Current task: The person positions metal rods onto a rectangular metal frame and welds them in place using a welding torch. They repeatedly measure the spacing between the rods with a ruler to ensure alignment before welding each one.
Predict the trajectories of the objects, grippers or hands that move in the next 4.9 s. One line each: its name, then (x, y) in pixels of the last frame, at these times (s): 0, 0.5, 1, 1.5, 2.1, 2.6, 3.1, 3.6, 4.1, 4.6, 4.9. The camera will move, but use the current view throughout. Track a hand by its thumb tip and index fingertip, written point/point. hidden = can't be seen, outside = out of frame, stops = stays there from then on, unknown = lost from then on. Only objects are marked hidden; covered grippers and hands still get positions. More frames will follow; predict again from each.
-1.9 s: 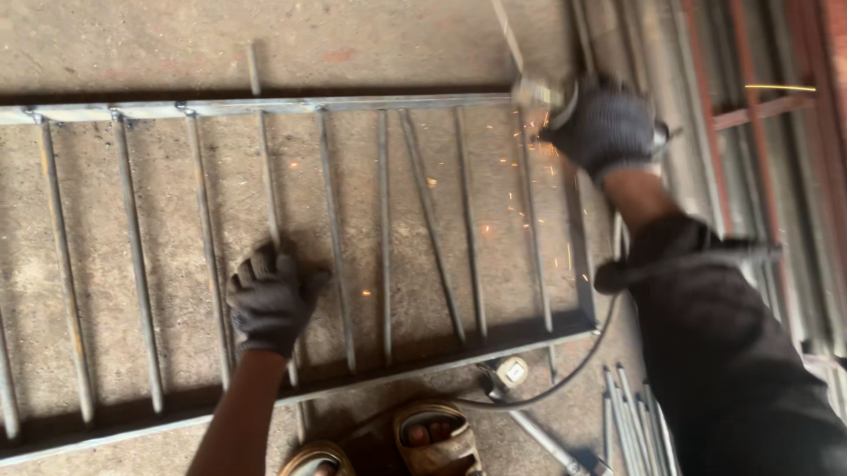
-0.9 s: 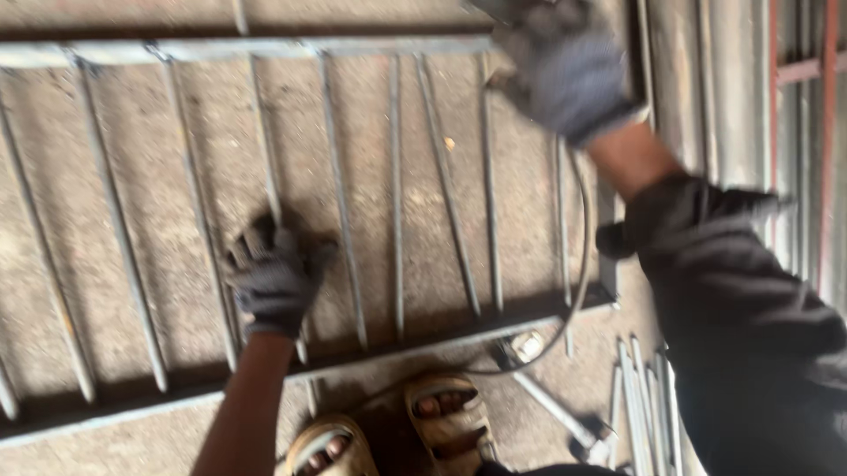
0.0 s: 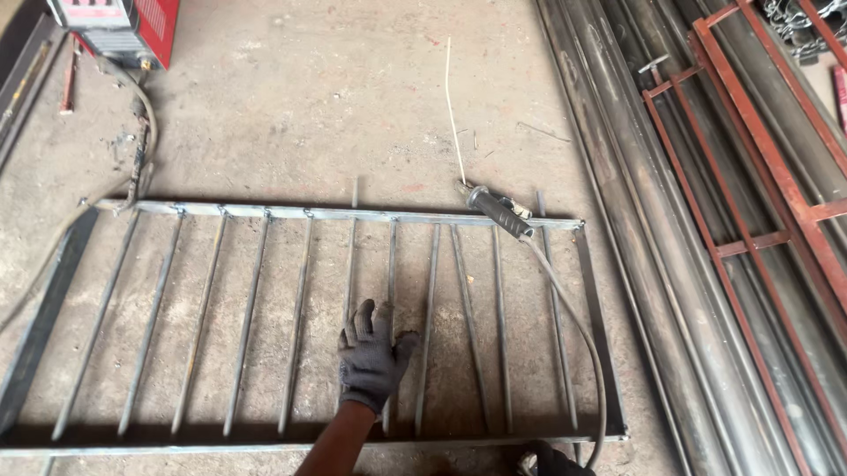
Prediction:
tape measure with white blade: (527, 464) (527, 464) (527, 464) outside (509, 337) (476, 279) (485, 237) (454, 250) (443, 261) (461, 259) (452, 261)
left hand: (419, 338)/(385, 301) (458, 366)/(446, 357) (438, 347)/(432, 341) (468, 359)/(459, 354) (498, 334)/(504, 338) (410, 302)/(412, 313) (426, 299)/(434, 317) (432, 311)/(429, 303) (435, 316)/(418, 284) (439, 326)/(429, 311) (441, 327)/(426, 301)
right hand: (529, 475)/(539, 444) (517, 473)/(532, 464) outside/(544, 459) outside (488, 361)/(494, 312) (479, 290)/(486, 291) (494, 234)/(509, 237) (456, 252)/(468, 255) (442, 265)/(462, 264) (463, 260)/(478, 265) (453, 265)/(467, 264)

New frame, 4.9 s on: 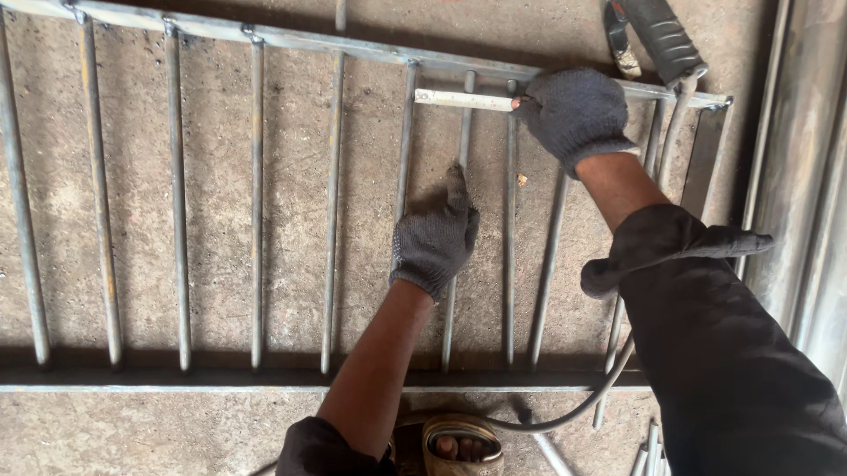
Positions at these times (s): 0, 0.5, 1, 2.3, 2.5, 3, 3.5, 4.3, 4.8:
tape measure with white blade: (512, 104) hidden hidden (495, 113) (511, 114) (505, 109) stops

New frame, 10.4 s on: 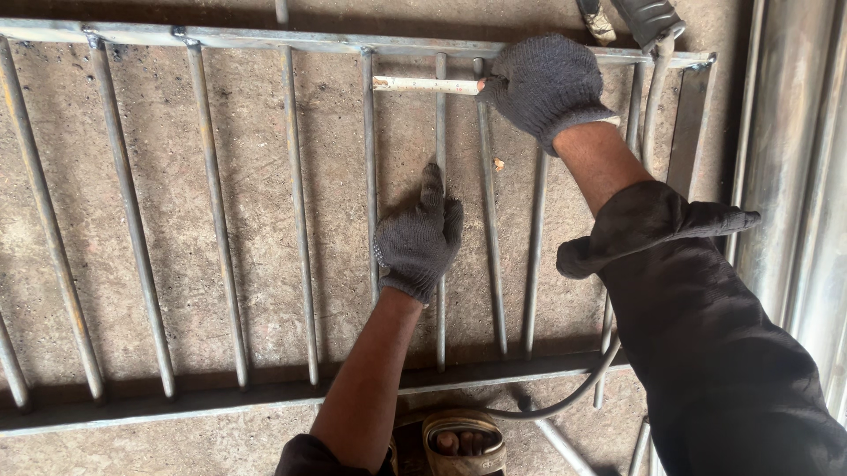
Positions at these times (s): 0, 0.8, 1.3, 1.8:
tape measure with white blade: (476, 87) (476, 87) (476, 84) (529, 174)
right hand: (480, 87)/(499, 77) (480, 88)/(499, 79) (479, 83)/(497, 74) (519, 164)/(543, 147)

